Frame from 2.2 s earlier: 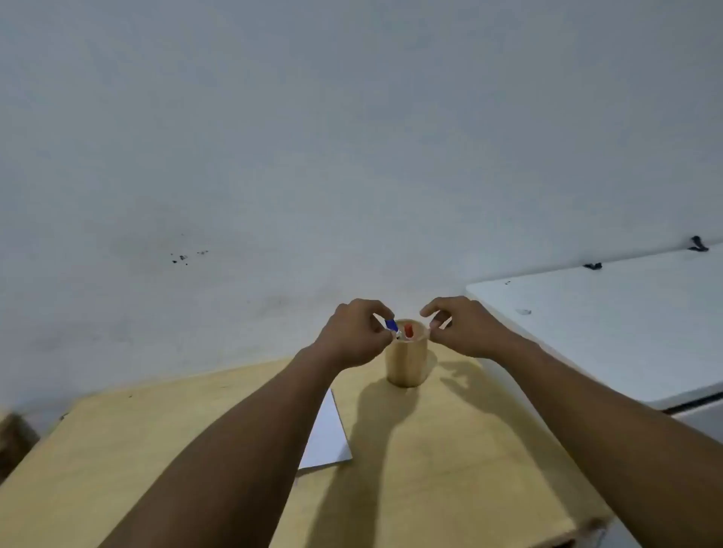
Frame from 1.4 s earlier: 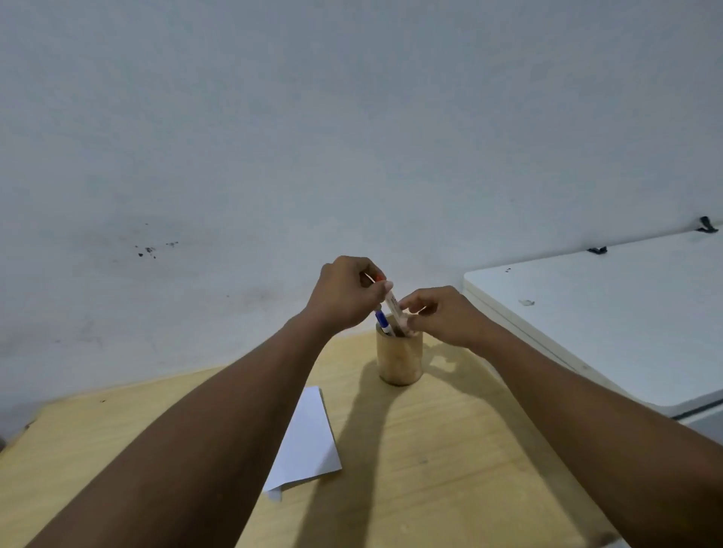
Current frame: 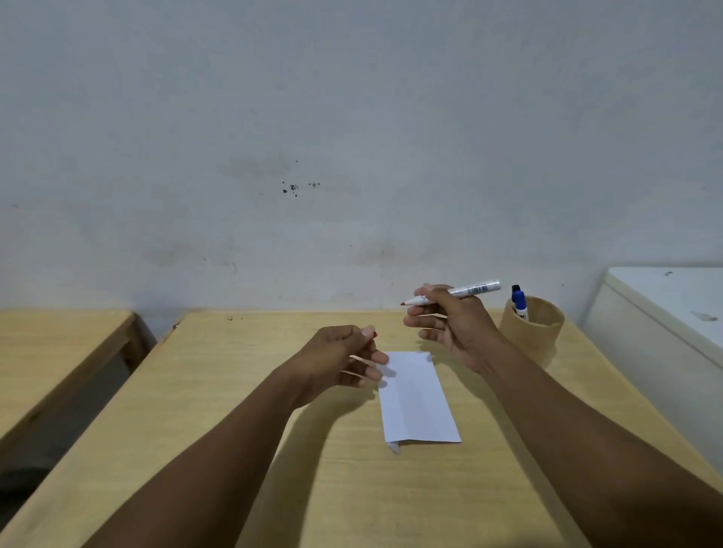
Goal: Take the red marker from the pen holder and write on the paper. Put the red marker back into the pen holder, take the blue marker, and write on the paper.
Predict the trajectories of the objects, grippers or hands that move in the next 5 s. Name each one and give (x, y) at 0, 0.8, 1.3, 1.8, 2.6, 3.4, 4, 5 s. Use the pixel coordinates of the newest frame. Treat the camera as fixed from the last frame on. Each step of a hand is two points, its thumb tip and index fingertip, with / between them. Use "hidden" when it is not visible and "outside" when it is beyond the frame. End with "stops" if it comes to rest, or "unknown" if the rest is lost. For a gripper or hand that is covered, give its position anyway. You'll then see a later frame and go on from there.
red marker: (452, 294) (416, 337) (416, 338) (467, 301) (527, 293) (542, 296) (552, 316) hidden
blue marker: (521, 307) (521, 307) (521, 307) (521, 307) (521, 307) (521, 307) (524, 313) (514, 255)
red marker cap: (373, 334) hidden hidden (386, 338) (475, 302) (541, 271) (553, 309) hidden
blue marker cap: (520, 299) (520, 299) (520, 299) (520, 299) (520, 299) (520, 299) (521, 309) (496, 230)
left hand: (374, 330)/(373, 352) (388, 375)/(374, 393) (389, 376)/(379, 392) (389, 343)/(384, 352) (477, 302)/(462, 312) (553, 275)/(537, 272) (519, 299)/(520, 294) (490, 217)/(484, 223)
right hand: (423, 290)/(415, 296) (385, 347)/(389, 352) (388, 353)/(391, 357) (429, 296)/(431, 305) (486, 283)/(488, 299) (534, 312)/(529, 309) (549, 318)/(548, 314) (505, 265)/(505, 274)

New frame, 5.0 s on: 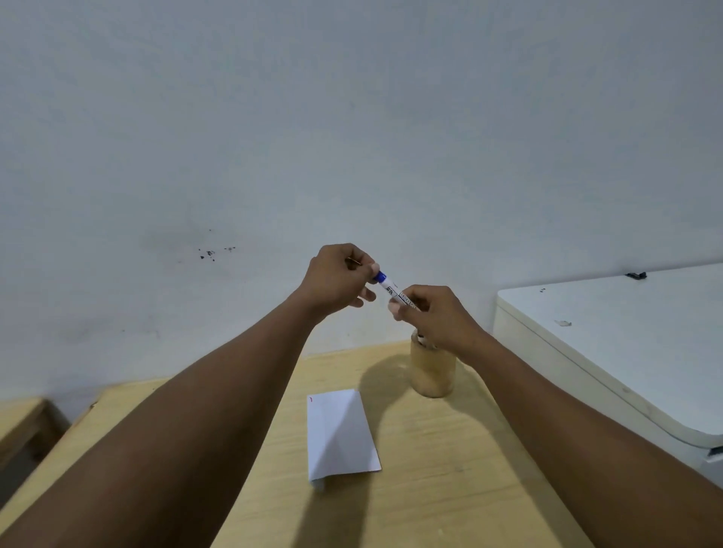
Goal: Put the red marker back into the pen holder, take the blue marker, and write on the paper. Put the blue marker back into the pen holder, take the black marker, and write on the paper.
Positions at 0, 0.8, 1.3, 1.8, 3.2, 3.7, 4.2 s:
blue marker: (398, 294) (331, 340) (352, 355) (345, 376) (379, 325) (402, 306) (425, 306)
blue marker cap: (380, 276) (292, 358) (297, 393) (310, 429) (326, 342) (361, 311) (410, 280)
left hand: (372, 265)/(371, 271) (290, 359)/(293, 366) (295, 396)/(301, 402) (307, 427)/(303, 437) (324, 344)/(327, 345) (360, 310)/(360, 317) (416, 284)/(412, 286)
right hand: (393, 303)/(395, 311) (306, 338)/(305, 349) (331, 362)/(325, 365) (318, 391)/(321, 395) (352, 319)/(355, 332) (374, 293)/(375, 310) (433, 300)/(429, 308)

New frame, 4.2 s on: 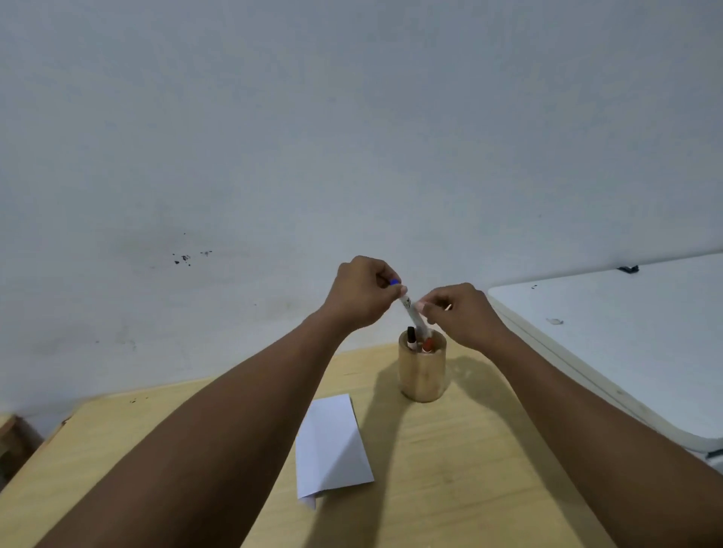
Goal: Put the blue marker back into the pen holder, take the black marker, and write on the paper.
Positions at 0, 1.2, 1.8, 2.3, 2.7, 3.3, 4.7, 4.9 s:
blue marker: (411, 310) hidden (432, 343) stops
black marker: (411, 340) (329, 296) (322, 361) (334, 359) (344, 380) (341, 387) (386, 325) (391, 326)
blue marker cap: (394, 282) hidden (432, 341) stops
black marker cap: (411, 334) (306, 283) (275, 379) (276, 388) (289, 410) (291, 415) (329, 335) (344, 334)
left hand: (401, 287)/(397, 288) (306, 274)/(308, 289) (273, 372)/(271, 395) (272, 385)/(275, 400) (289, 404)/(283, 415) (291, 408)/(282, 422) (323, 333)/(326, 342) (343, 330)/(342, 340)
right hand: (419, 303)/(416, 310) (342, 302)/(336, 302) (285, 363)/(285, 372) (305, 368)/(302, 368) (316, 393)/(309, 395) (310, 404)/(317, 406) (359, 319)/(353, 330) (363, 319)/(362, 329)

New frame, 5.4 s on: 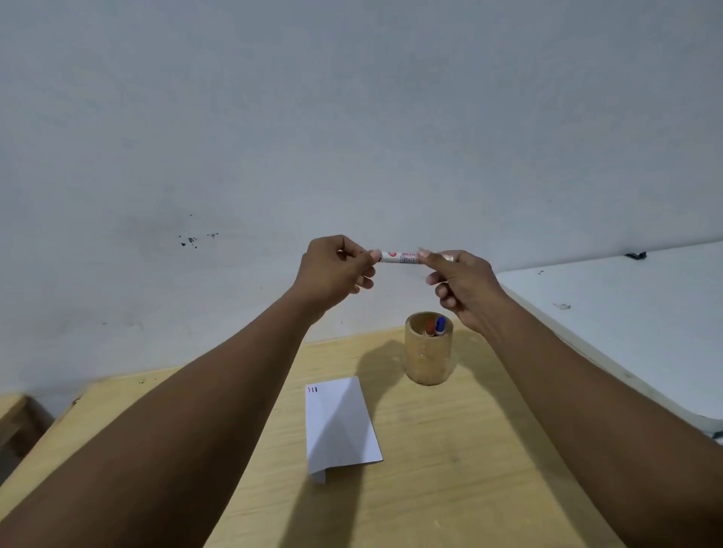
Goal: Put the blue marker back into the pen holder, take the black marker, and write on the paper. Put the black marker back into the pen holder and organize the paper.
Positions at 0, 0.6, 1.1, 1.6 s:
black marker: (409, 258) (420, 320) (416, 320) (412, 319)
black marker cap: (371, 256) hidden hidden (405, 307)
left hand: (376, 252)/(366, 264) (424, 308)/(412, 310) (342, 353)/(314, 373) (328, 421)/(285, 421)
right hand: (419, 251)/(429, 263) (422, 310)/(416, 318) (364, 304)/(359, 308) (324, 387)/(316, 382)

